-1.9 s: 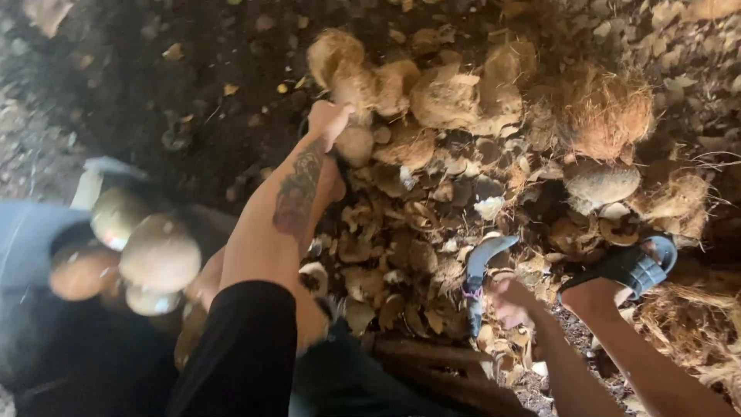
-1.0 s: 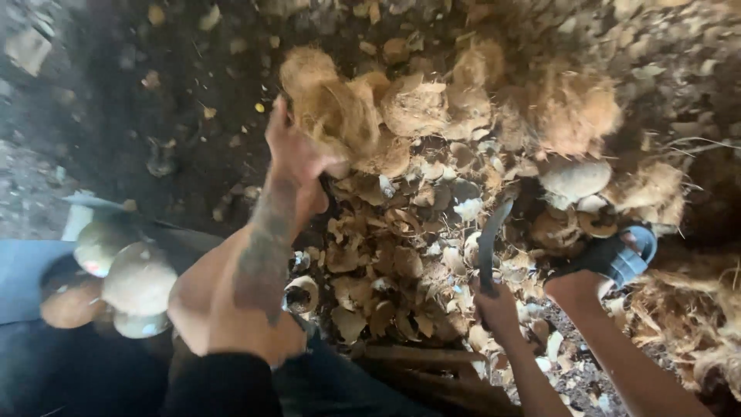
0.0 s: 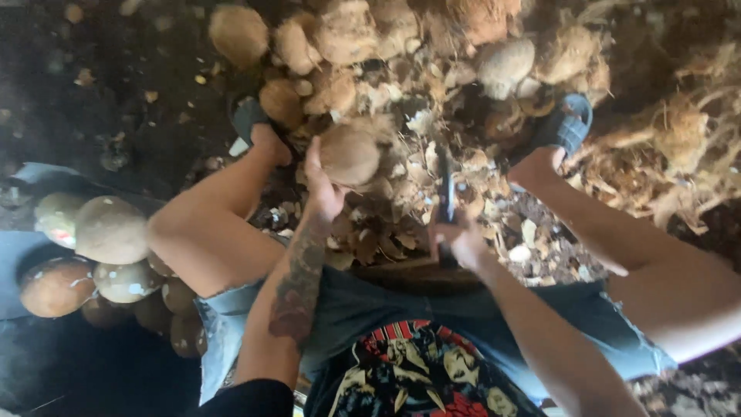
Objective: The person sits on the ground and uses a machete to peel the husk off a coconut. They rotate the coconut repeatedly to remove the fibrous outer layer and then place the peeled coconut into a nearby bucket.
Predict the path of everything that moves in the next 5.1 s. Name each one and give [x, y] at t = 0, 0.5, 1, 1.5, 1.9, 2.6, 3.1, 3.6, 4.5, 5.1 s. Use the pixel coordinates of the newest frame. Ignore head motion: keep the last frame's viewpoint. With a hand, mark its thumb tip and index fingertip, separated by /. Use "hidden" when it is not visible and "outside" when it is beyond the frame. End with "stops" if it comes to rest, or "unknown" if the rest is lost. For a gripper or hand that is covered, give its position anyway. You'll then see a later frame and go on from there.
brown fibrous coconut: [350, 155] [371, 189] [392, 198] [404, 199] [394, 173] [399, 157] [414, 147] [415, 175] [410, 179] [419, 176]
curved dark machete: [446, 197] [429, 181] [448, 206] stops
clump of coconut husk fibers: hidden hidden hidden [485, 155] [554, 101] [515, 113] [492, 119] [492, 140] [528, 120] [471, 157]
left hand: [313, 131]/[334, 135] [365, 156]/[386, 154] [403, 158]/[407, 169] [415, 159]/[429, 151] [394, 176]/[415, 133] [399, 126]/[401, 139] [396, 119]/[405, 121] [435, 183]/[428, 141] [409, 163]/[400, 151] [420, 214]/[413, 133]
right hand: [434, 230]/[429, 223] [431, 213]/[447, 192] [411, 155]/[403, 142] [533, 84]/[485, 133] [585, 65]/[576, 78] [416, 164]/[410, 162] [469, 116]/[479, 94] [472, 123]/[458, 147] [505, 106]/[513, 104] [441, 161]/[437, 141]

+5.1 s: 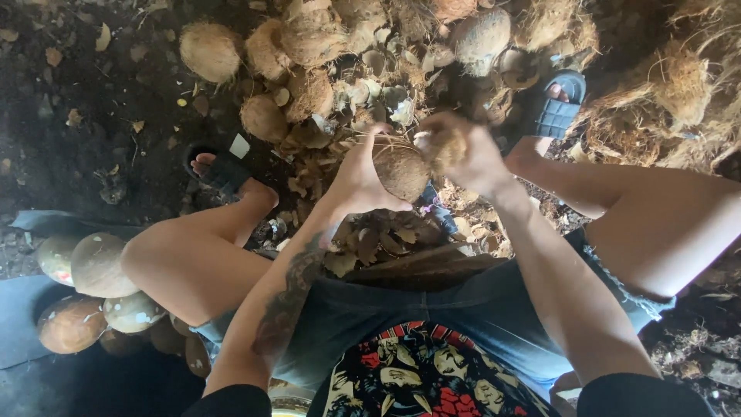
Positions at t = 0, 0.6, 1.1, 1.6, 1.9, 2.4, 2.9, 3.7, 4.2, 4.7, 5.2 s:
brown fibrous coconut: [399, 171] [398, 170] [396, 172] [393, 162] [395, 164] [390, 163] [396, 171] [391, 169] [390, 164] [385, 161] [391, 166]
clump of coconut husk fibers: [448, 145] [473, 122] [448, 140] [444, 150] [453, 137] [441, 151] [440, 152] [450, 144] [460, 150] [514, 110] [453, 130]
left hand: [405, 210]/[387, 129] [406, 200]/[387, 127] [402, 206]/[384, 129] [402, 196]/[380, 123] [406, 197]/[381, 130] [403, 198]/[371, 127] [405, 201]/[384, 134] [404, 203]/[378, 134] [405, 197]/[378, 130] [402, 192]/[374, 125] [404, 199]/[382, 133]
right hand: [417, 154]/[411, 133] [463, 139]/[469, 113] [439, 148]/[440, 129] [418, 152]/[422, 140] [454, 148]/[456, 133] [418, 152]/[419, 142] [407, 145]/[407, 144] [448, 122]/[439, 130] [412, 143]/[414, 134] [476, 92]/[470, 102] [459, 146]/[456, 117]

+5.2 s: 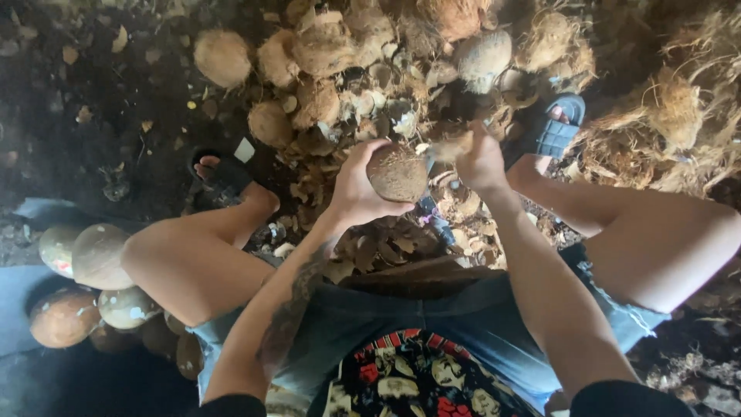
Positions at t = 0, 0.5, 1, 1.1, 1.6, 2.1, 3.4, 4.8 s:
brown fibrous coconut: [397, 174] [393, 180] [400, 180] [397, 182] [382, 158] [386, 158] [376, 155] [383, 166]
clump of coconut husk fibers: [457, 145] [429, 194] [439, 159] [442, 158] [420, 200] [427, 186] [396, 214] [403, 219]
left hand: [407, 207]/[390, 142] [412, 201]/[403, 152] [403, 213]/[397, 150] [403, 217]/[401, 153] [375, 130]/[376, 138] [367, 134]/[391, 134] [353, 133]/[372, 146] [396, 149]/[365, 156]
right hand: [463, 160]/[461, 132] [400, 192]/[405, 175] [413, 164]/[406, 151] [421, 167]/[415, 150] [412, 178]/[414, 153] [435, 163]/[426, 151] [384, 191]/[387, 178] [393, 191]/[396, 193]

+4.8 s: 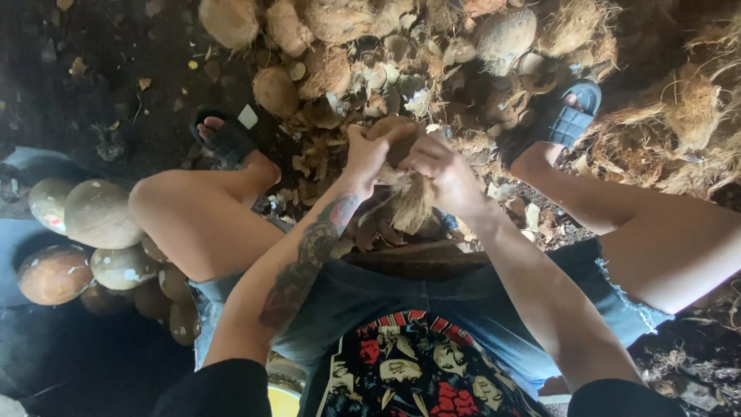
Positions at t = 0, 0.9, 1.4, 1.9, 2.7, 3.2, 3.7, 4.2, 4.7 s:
brown fibrous coconut: [393, 144] [417, 124] [403, 124] [357, 114] [360, 139] [364, 152] stops
curved dark machete: [446, 220] [446, 220] [446, 220] [446, 220] [447, 123] [403, 192] [495, 226] [480, 235] [444, 204]
clump of coconut husk fibers: [411, 199] [740, 92] [671, 124] hidden hidden hidden hidden hidden hidden
left hand: [408, 127]/[374, 132] [413, 85]/[423, 101] [395, 102]/[399, 90] [334, 83]/[350, 85] [333, 112]/[355, 107] [339, 117]/[353, 109] [341, 126]/[347, 124] [345, 119]/[346, 118] [351, 118]/[350, 122]
right hand: [403, 170]/[406, 172] [726, 106]/outside [674, 134]/[673, 144] [447, 185]/[455, 183] [447, 186]/[451, 178] [418, 254]/[412, 250] [444, 271]/[446, 264] [436, 276]/[435, 278] [434, 267]/[431, 265]

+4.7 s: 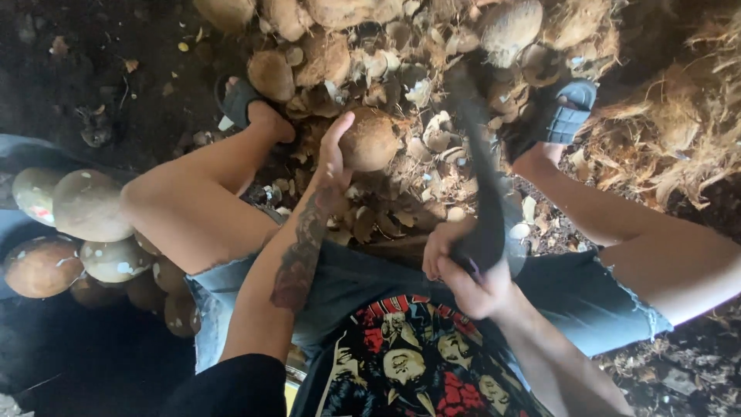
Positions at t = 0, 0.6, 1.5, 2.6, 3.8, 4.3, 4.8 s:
curved dark machete: [486, 197] [516, 222] [411, 181] [565, 288] [463, 244] [536, 258] [459, 194]
left hand: [354, 104]/[351, 108] [353, 103]/[361, 104] [339, 98]/[361, 95] [349, 116]/[364, 115] [363, 114]/[372, 116] [361, 115]/[371, 116] [353, 112]/[361, 115]
right hand: [442, 257]/[439, 255] [426, 246]/[419, 257] [424, 235]/[417, 235] [450, 291]/[454, 296] [423, 243]/[422, 249] [432, 277]/[432, 285] [431, 251]/[430, 249]

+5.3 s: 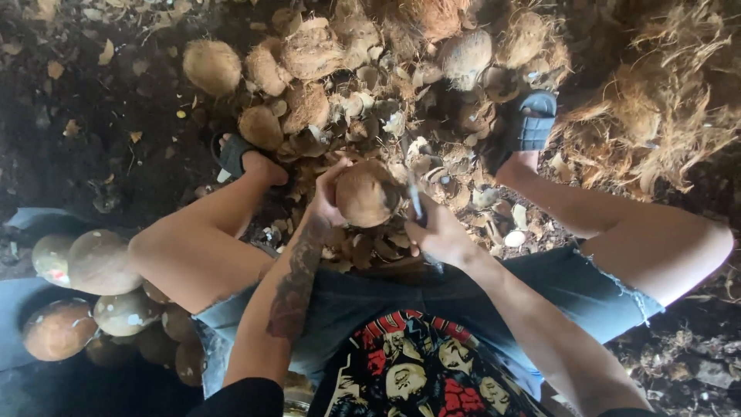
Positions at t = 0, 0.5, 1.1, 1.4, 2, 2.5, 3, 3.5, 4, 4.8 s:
brown fibrous coconut: [366, 193] [355, 174] [351, 169] [345, 164] [356, 176] [350, 170] stops
curved dark machete: [415, 199] [539, 263] [508, 223] [417, 185] [418, 210] [405, 208] [427, 239] [470, 239] [440, 189] [430, 232]
left hand: [348, 156]/[371, 165] [333, 145]/[354, 147] [328, 143]/[353, 142] [312, 138]/[343, 132] [338, 147]/[359, 151] [333, 139]/[357, 142] [332, 143]/[349, 143] stops
right hand: [410, 228]/[409, 226] [407, 254]/[398, 241] [423, 261]/[427, 264] [419, 238]/[419, 240] [408, 240]/[417, 248] [398, 243]/[402, 237] [413, 243]/[421, 271] [407, 260]/[414, 253] [424, 223]/[420, 217] [426, 211]/[415, 269]

